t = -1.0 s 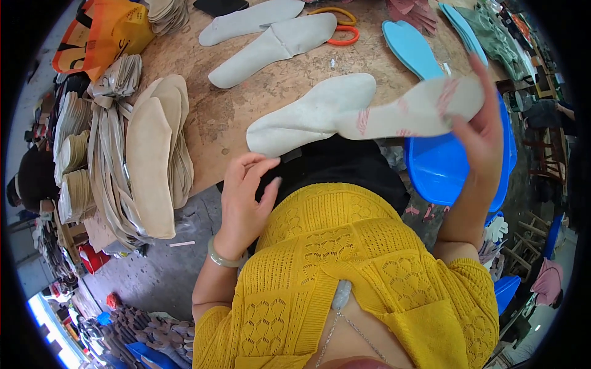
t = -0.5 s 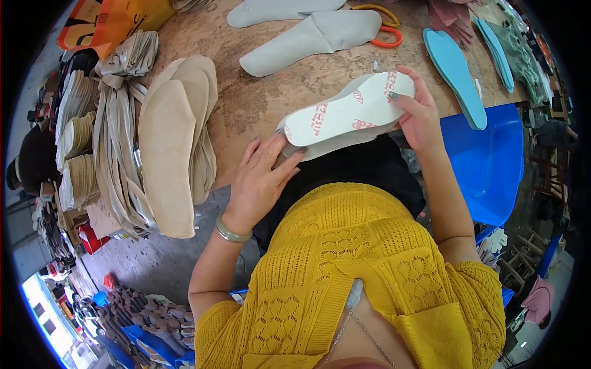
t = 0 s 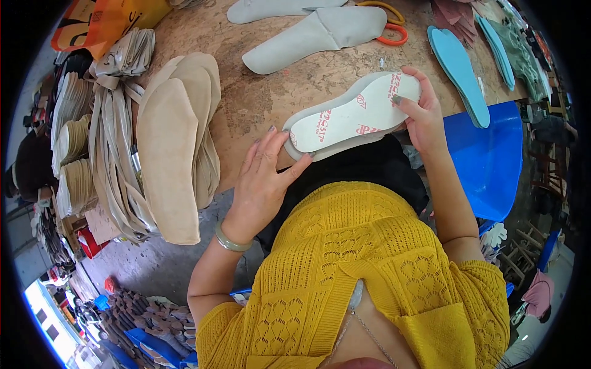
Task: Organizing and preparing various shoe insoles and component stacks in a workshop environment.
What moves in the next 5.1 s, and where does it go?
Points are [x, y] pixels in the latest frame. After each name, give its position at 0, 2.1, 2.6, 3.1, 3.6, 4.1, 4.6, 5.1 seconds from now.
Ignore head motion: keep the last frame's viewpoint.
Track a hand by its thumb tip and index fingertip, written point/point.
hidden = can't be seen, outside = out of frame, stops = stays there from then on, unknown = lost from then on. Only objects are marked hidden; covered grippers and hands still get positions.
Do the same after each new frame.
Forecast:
beige leather insole cover with white back: [344, 146] [374, 83] [380, 127] [407, 164] [409, 106] [406, 123] [412, 105] [401, 103]
left hand: [283, 174]/[306, 157] [345, 126]/[341, 109] [354, 103]/[353, 112] [376, 98]/[410, 99] [376, 118]/[360, 128] [370, 106]/[384, 116] [368, 127]/[345, 134] [367, 110]/[377, 122]
right hand: [399, 101]/[402, 70] [432, 95]/[428, 79] [386, 121]/[372, 107] [441, 130]/[406, 93] [400, 126]/[386, 106] [412, 126]/[390, 107] [389, 133]/[375, 110] [395, 114]/[375, 97]

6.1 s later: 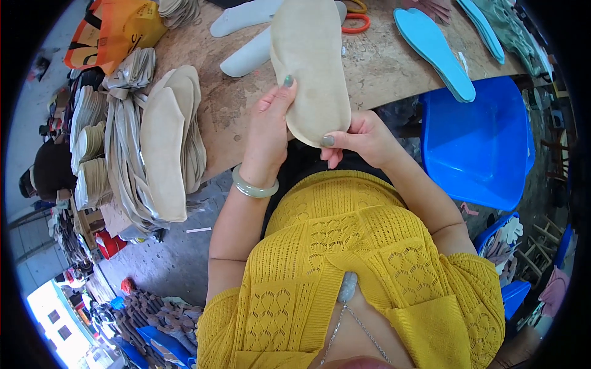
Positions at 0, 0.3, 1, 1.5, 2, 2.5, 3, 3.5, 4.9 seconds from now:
beige leather insole cover with white back: [312, 69] [331, 63] [312, 93] [291, 128] [160, 152] [156, 148] stops
creased white leather insole cover: [251, 55] [251, 55] [251, 55] [251, 55] [251, 55] [282, 34] [289, 54] [291, 68] [217, 117]
stack of blue foam insoles: [434, 53] [434, 53] [434, 53] [434, 53] [434, 53] [434, 53] [434, 53] [434, 53] [291, 44]
left hand: [288, 79]/[307, 87] [306, 109]/[310, 115] [275, 85]/[277, 102] [242, 112]/[263, 110] [127, 149]/[135, 150] [242, 105]/[227, 88] [241, 86]/[228, 68] [247, 113]/[237, 95] [254, 35]/[285, 21]
right hand: [329, 136]/[323, 140] [323, 131]/[315, 134] [322, 99]/[321, 65] [315, 49]/[303, 48] [305, 80]/[295, 76] [340, 18]/[349, 2] [350, 41]/[343, 18] outside [332, 41]/[308, 33]

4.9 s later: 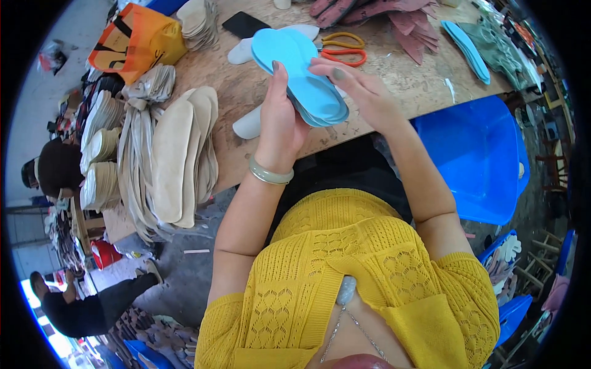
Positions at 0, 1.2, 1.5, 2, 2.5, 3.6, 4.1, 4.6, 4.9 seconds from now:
stack of blue foam insoles: [300, 76] [302, 75] [305, 75] [307, 73] [306, 73] outside outside stops
left hand: [270, 66]/[296, 56] [284, 58]/[305, 56] [282, 58]/[302, 56] [284, 56]/[305, 53] [282, 56]/[304, 55] [267, 123]/[256, 104] [272, 135]/[258, 111] [273, 140]/[264, 116] [271, 135]/[261, 113]
right hand: [334, 74]/[314, 67] [336, 96]/[323, 70] [336, 94]/[321, 68] [335, 94]/[322, 65] [332, 97]/[320, 66] outside [286, 4]/outside outside outside

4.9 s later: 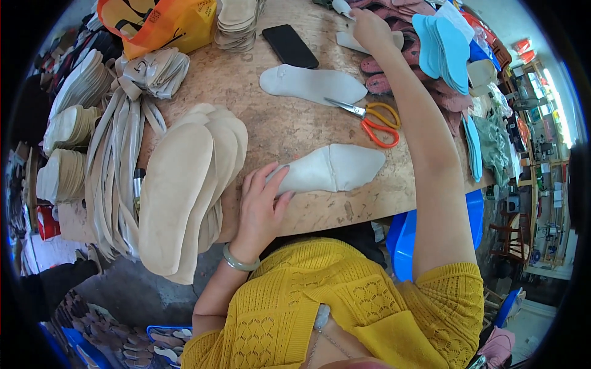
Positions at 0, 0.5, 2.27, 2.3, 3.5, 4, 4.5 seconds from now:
smooth white and beige leather insole cover: [311, 85] [311, 85] [358, 192] [359, 193] [364, 201] stops
curled beige leather insole cover: [343, 8] [339, 150] [347, 127] stops
left hand: [287, 195]/[284, 170] [293, 193]/[272, 155] [318, 198]/[320, 187] [313, 197]/[316, 188] [329, 219]/[333, 202] [328, 225]/[332, 209] [344, 243]/[348, 216]
right hand: [358, 25]/[353, 17] [373, 156]/[365, 135] [394, 185]/[386, 174] [396, 183]/[388, 173] [437, 68]/[459, 56] [497, 55]/[497, 49] [377, 229]/[374, 217]

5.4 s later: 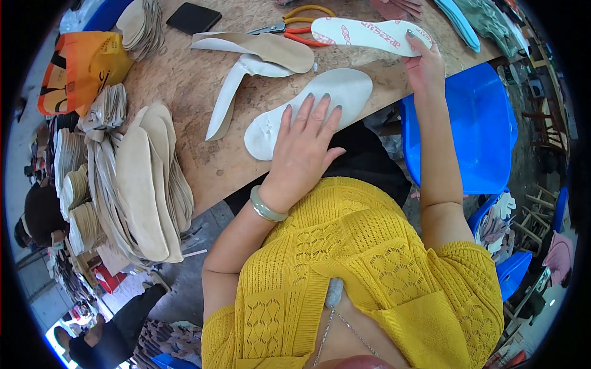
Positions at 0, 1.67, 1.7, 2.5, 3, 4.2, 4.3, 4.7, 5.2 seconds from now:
smooth white and beige leather insole cover: [309, 109] [313, 143] [313, 141] [300, 112] [310, 117] [312, 137] stops
blue foam insole with red-printed backing: [371, 35] [303, 37] [303, 37] [303, 37] [303, 37] [303, 37] [303, 37] [300, 37] [353, 28]
left hand: [337, 147]/[338, 112] [289, 145]/[296, 141] [286, 145]/[293, 139] [252, 149]/[255, 137] [258, 164]/[268, 155] [257, 168]/[258, 149] [269, 175]/[261, 151] [296, 178]/[287, 146] [283, 177]/[289, 144]
right hand: [411, 36]/[417, 29] [321, 99]/[321, 102] [323, 104]/[324, 107] [354, 70]/[344, 67] [382, 107]/[371, 104] [260, 106]/[258, 103] [265, 101]/[262, 97] [318, 66]/[313, 38] [393, 31]/[383, 9]

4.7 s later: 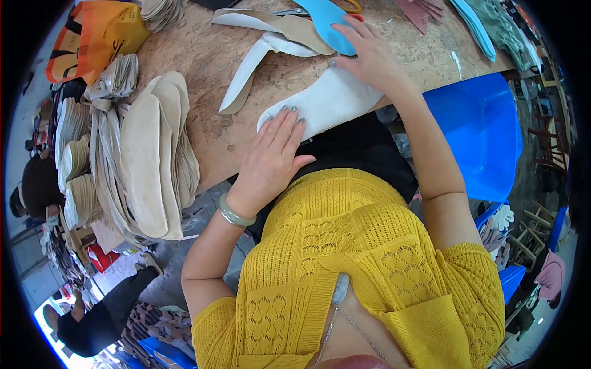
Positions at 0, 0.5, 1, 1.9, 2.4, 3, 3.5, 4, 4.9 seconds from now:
blue foam insole with red-printed backing: [329, 21] [384, 19] [331, 97] [319, 98] [318, 99] [322, 93] [327, 91] [325, 92] [322, 94]
left hand: [310, 160]/[304, 126] [296, 159]/[306, 125] [291, 171]/[301, 139] [279, 177]/[285, 143] [278, 177]/[286, 142] [318, 131]/[308, 94] [310, 123]/[312, 94] [306, 123]/[312, 98] [304, 126]/[310, 103]
right hand: [341, 53]/[340, 25] [421, 27]/[412, 7] [382, 58]/[376, 47] [368, 54]/[364, 44] [373, 58]/[367, 49] [368, 63]/[363, 53] [345, 74]/[365, 48] [341, 76]/[359, 51] [336, 80]/[354, 50]

